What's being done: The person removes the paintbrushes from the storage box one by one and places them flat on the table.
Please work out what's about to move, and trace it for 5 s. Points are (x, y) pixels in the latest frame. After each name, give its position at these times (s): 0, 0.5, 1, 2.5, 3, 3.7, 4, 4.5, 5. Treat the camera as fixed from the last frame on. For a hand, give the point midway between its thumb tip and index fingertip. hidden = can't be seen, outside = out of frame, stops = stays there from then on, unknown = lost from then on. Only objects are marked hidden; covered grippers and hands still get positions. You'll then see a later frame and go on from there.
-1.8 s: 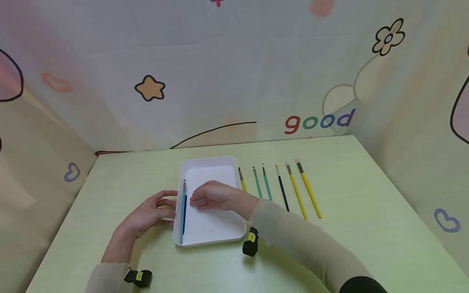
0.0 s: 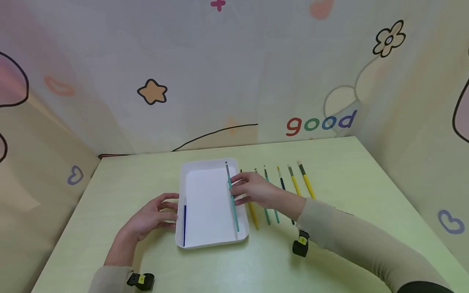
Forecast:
teal paintbrush: (232, 198) (278, 194) (314, 189) (324, 190) stops
thin blue paintbrush: (185, 221) (185, 221) (185, 221) (185, 221) (185, 221) (185, 221) (182, 219) (185, 220) (202, 212)
right hand: (233, 184) (274, 182) (308, 177) (242, 190) (205, 202) (194, 204) (190, 207) (189, 206) (205, 195)

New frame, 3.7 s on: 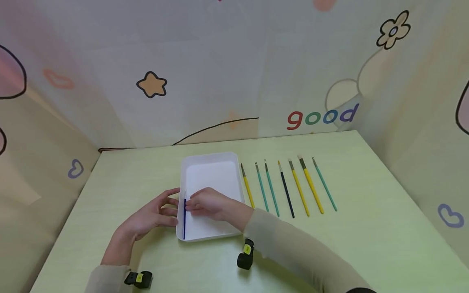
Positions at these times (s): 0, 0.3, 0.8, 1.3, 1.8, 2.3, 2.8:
thin blue paintbrush: (185, 215) (183, 213) (186, 214) (203, 206) (243, 194) (288, 183) (326, 180)
right hand: (194, 198) (191, 201) (189, 200) (206, 190) (242, 178) (284, 168) (318, 166)

